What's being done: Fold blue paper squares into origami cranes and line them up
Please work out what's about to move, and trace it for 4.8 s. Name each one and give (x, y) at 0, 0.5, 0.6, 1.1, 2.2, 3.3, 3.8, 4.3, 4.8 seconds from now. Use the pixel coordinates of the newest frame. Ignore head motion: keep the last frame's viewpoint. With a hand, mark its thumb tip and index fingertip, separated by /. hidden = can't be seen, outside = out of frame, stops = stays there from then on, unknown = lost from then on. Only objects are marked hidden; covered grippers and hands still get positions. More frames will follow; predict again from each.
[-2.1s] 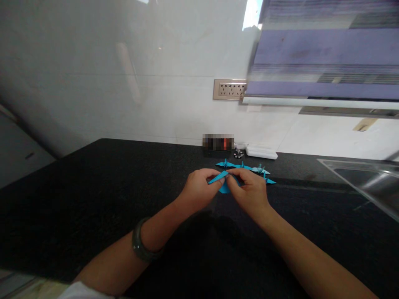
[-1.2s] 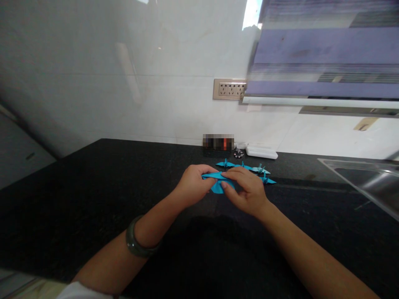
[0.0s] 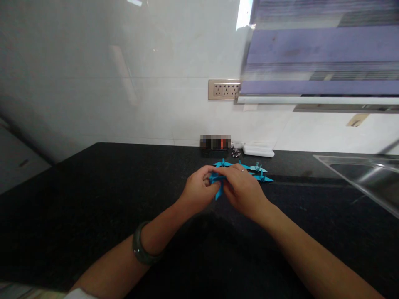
partly folded blue origami paper: (218, 182) (217, 178) (217, 178) (215, 175) (222, 182) (221, 181) (223, 188) (217, 174) (219, 179)
left hand: (222, 182)/(221, 172) (221, 175)/(215, 170) (223, 178)/(218, 175) (219, 174)/(220, 172) (222, 172)/(218, 173) (220, 173)/(215, 170) (220, 170)/(224, 179) (213, 167)/(209, 167) (223, 176)/(220, 174)
right hand: (225, 182)/(214, 172) (226, 176)/(222, 175) (226, 177)/(220, 175) (226, 177)/(219, 172) (224, 176)/(219, 173) (225, 174)/(225, 177) (224, 180)/(225, 185) (223, 178)/(225, 177) (225, 174)/(226, 166)

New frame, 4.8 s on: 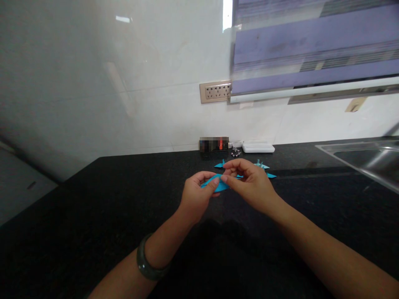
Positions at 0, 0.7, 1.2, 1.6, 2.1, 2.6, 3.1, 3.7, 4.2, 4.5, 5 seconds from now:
partly folded blue origami paper: (218, 183) (211, 177) (209, 184) (214, 182) (215, 186) (215, 189) (213, 185) (219, 183) (214, 184) (214, 184) (215, 187)
left hand: (221, 179)/(219, 178) (213, 173)/(203, 160) (216, 178)/(215, 170) (217, 183)/(218, 168) (221, 189)/(222, 169) (223, 194)/(231, 175) (218, 189)/(221, 170) (217, 188)/(220, 171) (219, 187)/(221, 172) (223, 188)/(229, 179) (224, 194)/(232, 194)
right hand: (223, 178)/(224, 169) (220, 178)/(224, 187) (217, 180)/(219, 180) (218, 180)/(219, 180) (217, 187)/(220, 188) (218, 188)/(223, 191) (219, 183)/(221, 186) (224, 180)/(216, 183) (222, 176)/(220, 180) (219, 182)/(221, 187) (219, 182)/(226, 190)

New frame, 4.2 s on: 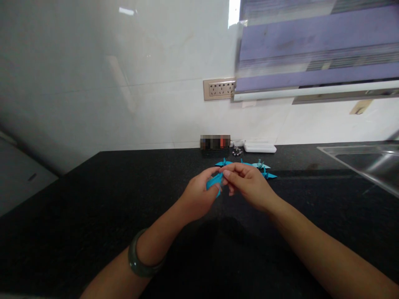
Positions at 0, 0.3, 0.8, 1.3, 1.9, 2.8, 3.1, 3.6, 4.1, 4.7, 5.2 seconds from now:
partly folded blue origami paper: (215, 181) (216, 181) (216, 184) (217, 181) (214, 172) (218, 181) (216, 176) (220, 177) (221, 179) stops
left hand: (220, 184)/(222, 169) (225, 185)/(230, 177) (226, 191)/(233, 191) (224, 188)/(223, 168) (215, 174)/(211, 167) (222, 178)/(220, 178) (214, 169)/(213, 173) (222, 174)/(220, 175) (221, 172)/(224, 178) (222, 174)/(221, 179) (225, 176)/(223, 181)
right hand: (224, 173)/(222, 177) (221, 179)/(222, 184) (221, 178)/(227, 187) (223, 176)/(228, 179) (219, 180)/(221, 185) (221, 175)/(222, 177) (221, 175)/(221, 180) (225, 174)/(227, 178) (227, 171)/(223, 173) (229, 168)/(224, 173) (219, 175)/(225, 179)

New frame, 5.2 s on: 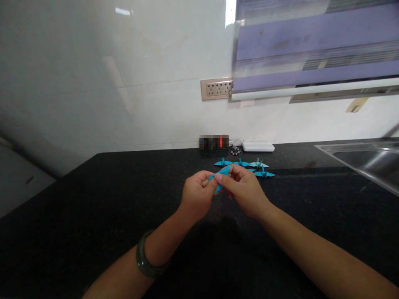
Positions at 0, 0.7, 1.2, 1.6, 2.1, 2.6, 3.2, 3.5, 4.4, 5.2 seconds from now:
partly folded blue origami paper: (220, 179) (220, 183) (221, 184) (221, 185) (219, 184) (218, 182) (221, 175) (225, 171) (224, 184) (217, 184)
left hand: (222, 177)/(220, 181) (224, 180)/(221, 184) (225, 181)/(222, 185) (225, 181)/(223, 184) (219, 175)/(223, 183) (217, 174)/(214, 182) (223, 180)/(222, 186) (220, 179)/(217, 190) (224, 185)/(224, 192) (217, 186)/(215, 193)
right hand: (216, 176)/(222, 180) (219, 173)/(222, 179) (219, 173)/(221, 179) (225, 166)/(223, 180) (220, 171)/(227, 184) (222, 169)/(231, 182) (227, 165)/(234, 177) (231, 160)/(239, 173) (218, 175)/(222, 180) (221, 180)/(223, 183)

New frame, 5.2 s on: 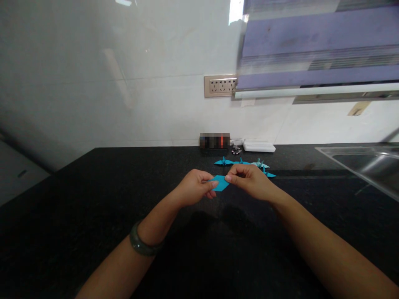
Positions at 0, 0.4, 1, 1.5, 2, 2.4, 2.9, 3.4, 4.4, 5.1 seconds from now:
partly folded blue origami paper: (220, 183) (220, 187) (217, 175) (218, 177) (217, 177) (219, 184) (217, 176) (218, 174) (212, 181) (210, 170)
left hand: (220, 185)/(218, 192) (221, 188)/(217, 197) (212, 174)/(207, 186) (215, 178)/(212, 188) (213, 177)/(212, 184) (215, 182)/(213, 191) (212, 176)/(211, 186) (211, 174)/(208, 184) (212, 170)/(210, 177) (211, 168)/(211, 173)
right hand: (225, 179)/(227, 182) (220, 181)/(220, 188) (225, 172)/(231, 182) (219, 180)/(225, 183) (225, 174)/(227, 185) (219, 177)/(221, 184) (225, 172)/(229, 180) (227, 170)/(234, 178) (216, 181)/(221, 189) (213, 183)/(218, 191)

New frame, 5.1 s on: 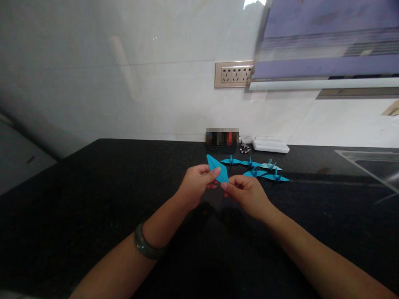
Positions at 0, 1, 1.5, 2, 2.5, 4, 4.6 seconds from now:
partly folded blue origami paper: (219, 171) (223, 173) (224, 174) (224, 176) (224, 177) (222, 177) (222, 180)
left hand: (221, 169)/(220, 174) (229, 176)/(228, 182) (228, 177)/(227, 183) (228, 178)/(225, 185) (228, 180)/(226, 189) (229, 174)/(226, 178) (225, 171)/(225, 181)
right hand: (222, 186)/(227, 196) (231, 177)/(232, 175) (232, 178)/(232, 175) (229, 178)/(231, 179) (233, 179)/(232, 182) (229, 177)/(229, 185) (228, 182)/(229, 186)

